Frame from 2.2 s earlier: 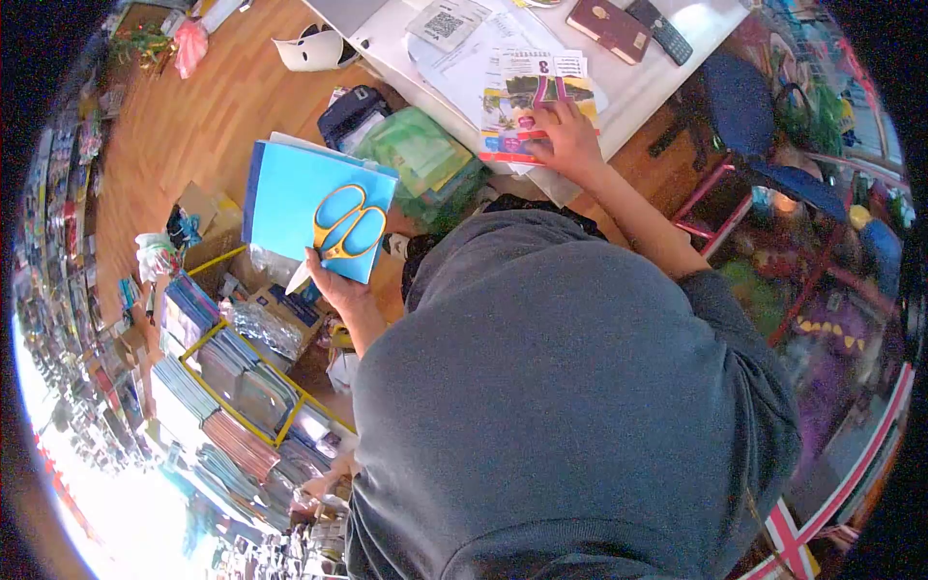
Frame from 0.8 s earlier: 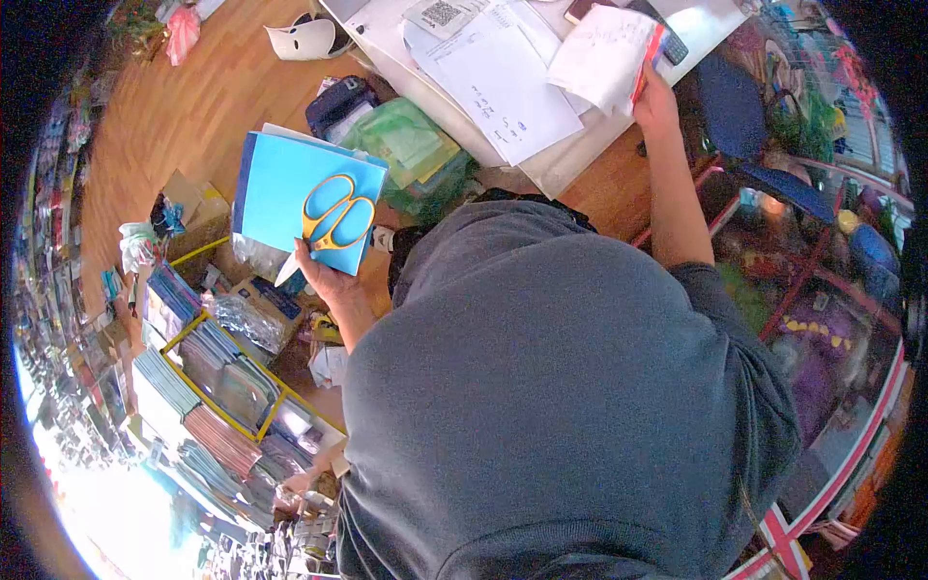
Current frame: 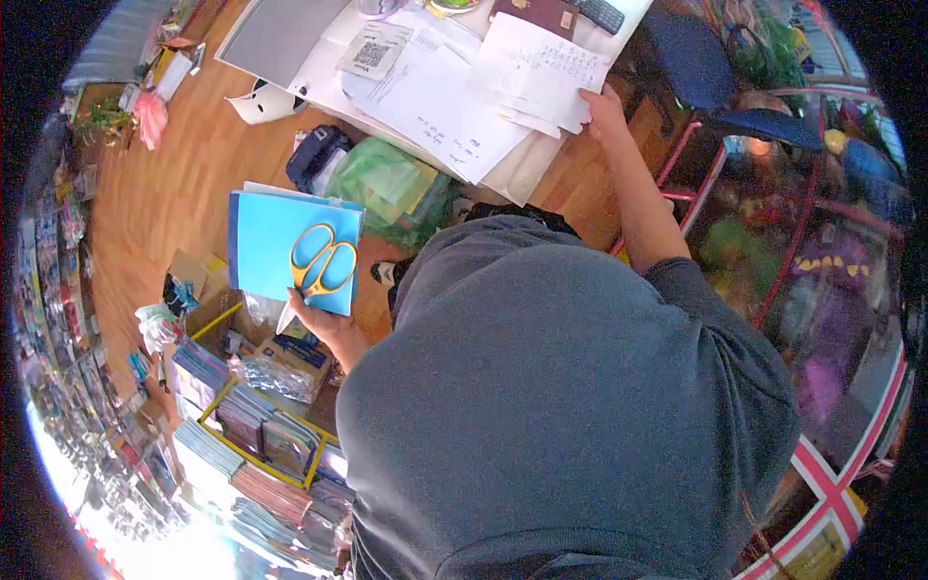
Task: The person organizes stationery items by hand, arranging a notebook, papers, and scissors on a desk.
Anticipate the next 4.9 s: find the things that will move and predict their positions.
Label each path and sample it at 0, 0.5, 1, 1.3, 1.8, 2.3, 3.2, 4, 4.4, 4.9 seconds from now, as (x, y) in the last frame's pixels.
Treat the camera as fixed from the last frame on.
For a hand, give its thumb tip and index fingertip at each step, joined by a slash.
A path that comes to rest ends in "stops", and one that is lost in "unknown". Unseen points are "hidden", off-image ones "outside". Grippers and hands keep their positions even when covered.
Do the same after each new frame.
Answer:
blue notebook: (294, 249) (291, 246) (291, 248) (292, 248) (291, 246) (295, 239) (313, 225) (309, 230) (307, 244) (304, 248)
yellow-handled scissors: (312, 275) (310, 274) (309, 276) (311, 276) (309, 273) (311, 271) (326, 259) (323, 257) (322, 273) (320, 274)
calendar sheet with blue 18: (542, 72) (562, 61) (561, 45) (578, 34) (630, 49) (515, 34) (397, 128) stops
stack of calendar pages: (534, 113) (539, 107) (532, 78) (532, 78) (532, 78) (532, 78) (539, 73) (535, 31) outside (561, 23)
left hand: (287, 289)/(296, 263) (283, 287)/(293, 259) (284, 288)/(295, 260) (284, 288)/(294, 263) (283, 288)/(294, 261) (281, 282)/(295, 254) (299, 267)/(315, 239) (296, 271)/(309, 247) (296, 287)/(308, 263) (298, 287)/(307, 267)
right hand: (579, 88)/(580, 79) (595, 80)/(586, 82) (591, 71)/(587, 74) (608, 63)/(601, 67) (649, 90)/(635, 81) (505, 92)/(505, 86) (578, 96)/(606, 93) (606, 58)/(601, 57) (565, 46)/(558, 47) (539, 57)/(547, 30)

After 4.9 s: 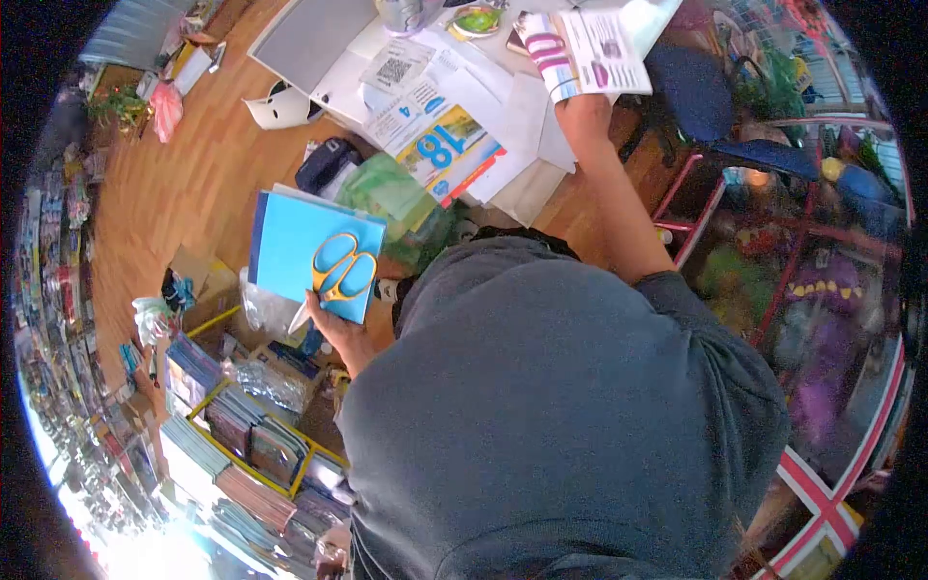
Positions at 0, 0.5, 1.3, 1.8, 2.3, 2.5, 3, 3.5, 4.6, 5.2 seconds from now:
stack of calendar pages: (583, 55) (542, 32) (459, 112) (459, 114) (452, 119) (457, 125) (443, 130) (444, 132) (470, 109) (455, 114)
right hand: (559, 86)/(568, 61) (557, 27)/(556, 19) (487, 105)/(494, 81) (488, 101)/(492, 76) (479, 110)/(470, 93) (473, 196)/(462, 188) (469, 230)/(444, 230) (487, 226)/(475, 221) (478, 142)/(485, 134) (469, 172)/(466, 146)

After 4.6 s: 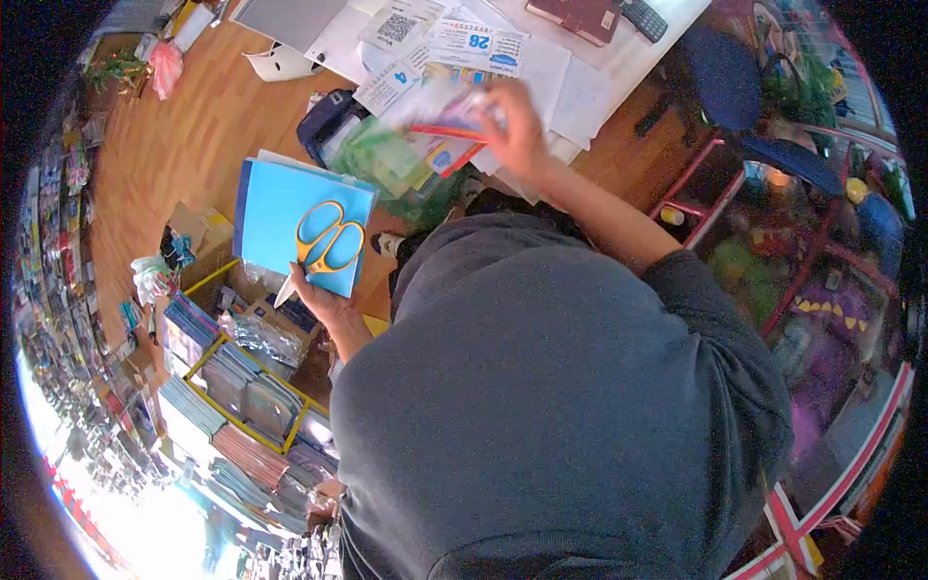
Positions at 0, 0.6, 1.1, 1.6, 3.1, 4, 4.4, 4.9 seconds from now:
blue notebook: (304, 225) (317, 213) (320, 214) (332, 212) (286, 265) (286, 265) (287, 271) (279, 272)
yellow-handled scissors: (315, 251) (335, 249) (337, 249) (347, 251) (310, 306) (309, 301) (339, 316) (304, 305)
stack of calendar pages: (470, 80) (461, 79) (466, 72) (500, 34) (338, 281) (330, 282) (319, 276) (314, 301)
left hand: (290, 263)/(303, 238) (304, 255)/(311, 238) (309, 258)/(322, 236) (319, 254)/(337, 233) (315, 307)/(309, 275) (319, 302)/(317, 272) (316, 305)/(314, 272) (309, 312)/(308, 276)
right hand: (479, 113)/(488, 105) (470, 142)/(468, 115) (482, 138)/(480, 123) (515, 58)/(519, 52) (313, 219)/(317, 212) (361, 347)/(350, 338) (346, 335)/(351, 332) (310, 308)/(316, 301)

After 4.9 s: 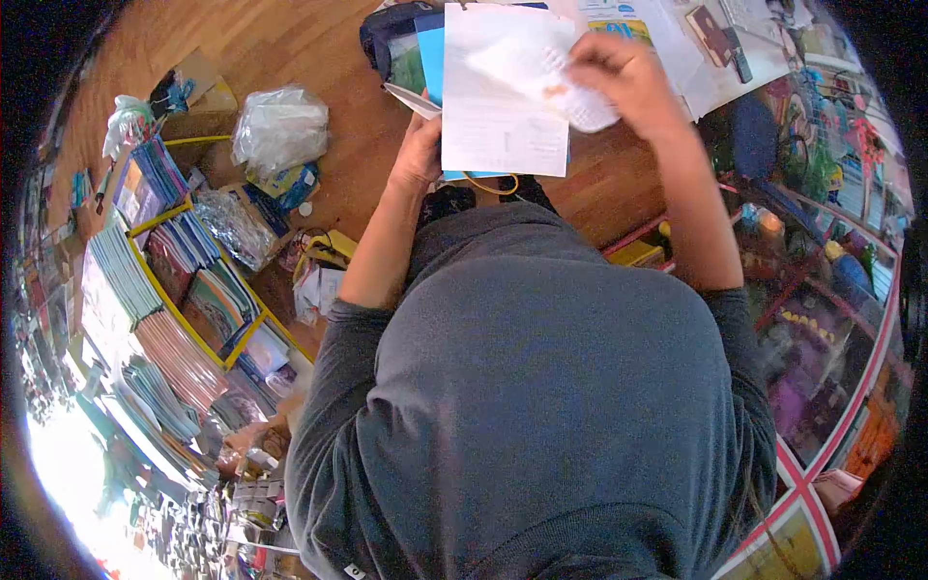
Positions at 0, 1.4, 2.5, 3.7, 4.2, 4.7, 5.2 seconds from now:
blue notebook: (432, 58) (444, 132) (382, 76) (398, 48) (429, 56) (411, 60) (394, 64)
yellow-handled scissors: (432, 113) (434, 142) (391, 120) (390, 107) (428, 106) (415, 108) (401, 110)
stack of calendar pages: (505, 91) (454, 60) (452, 96) (476, 81) (505, 96) (489, 93) (471, 90)
left hand: (455, 113)/(448, 88) (420, 114)/(414, 84) (415, 115)/(409, 86) (416, 108)/(429, 95) (454, 107)/(449, 79) unknown
right hand: (566, 73)/(573, 73) (479, 122)/(488, 111) (507, 23)/(521, 22) (490, 124)/(488, 113) (536, 85)/(552, 75) unknown

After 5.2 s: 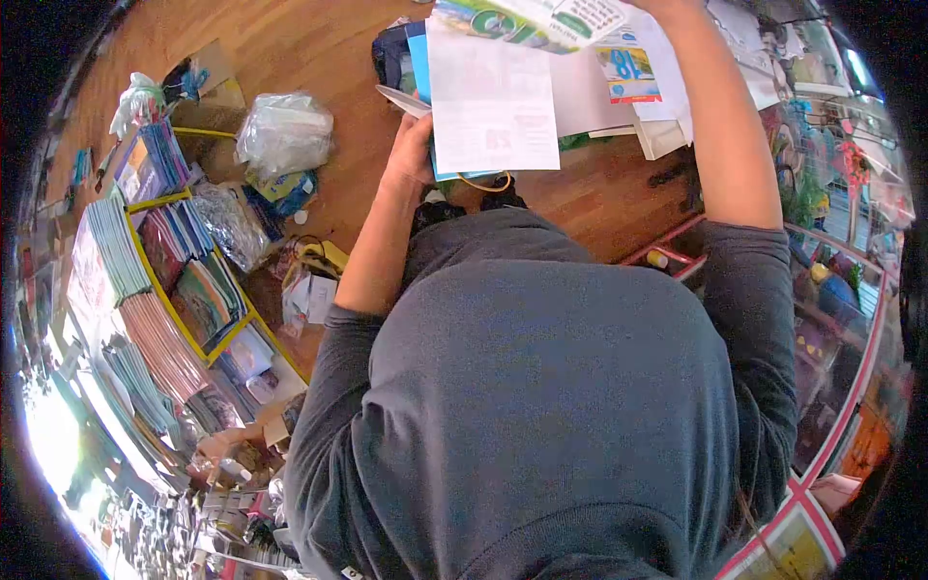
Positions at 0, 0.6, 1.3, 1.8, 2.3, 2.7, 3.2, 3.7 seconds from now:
blue notebook: (420, 65) (431, 142) (404, 86) (400, 79) (390, 75) (410, 74) (504, 77) (543, 99)
yellow-handled scissors: (422, 109) (438, 137) (402, 112) (402, 112) (378, 112) (410, 159) (458, 142) (510, 126)
stack of calendar pages: (494, 91) (462, 65) (465, 92) (462, 94) (464, 79) (486, 94) (544, 142) (596, 173)
left hand: (447, 106)/(444, 86) (425, 102)/(432, 89) (425, 114)/(424, 87) (425, 116)/(424, 89) (404, 118)/(424, 109) (403, 117)/(424, 116) (474, 136)/(482, 141) (530, 143)/(526, 123)
right hand: outside (477, 140)/(478, 130) (502, 23)/(497, 10) outside (465, 156)/(467, 146) (467, 160)/(468, 152) (535, 171)/(532, 164) (704, 131)/(689, 95)

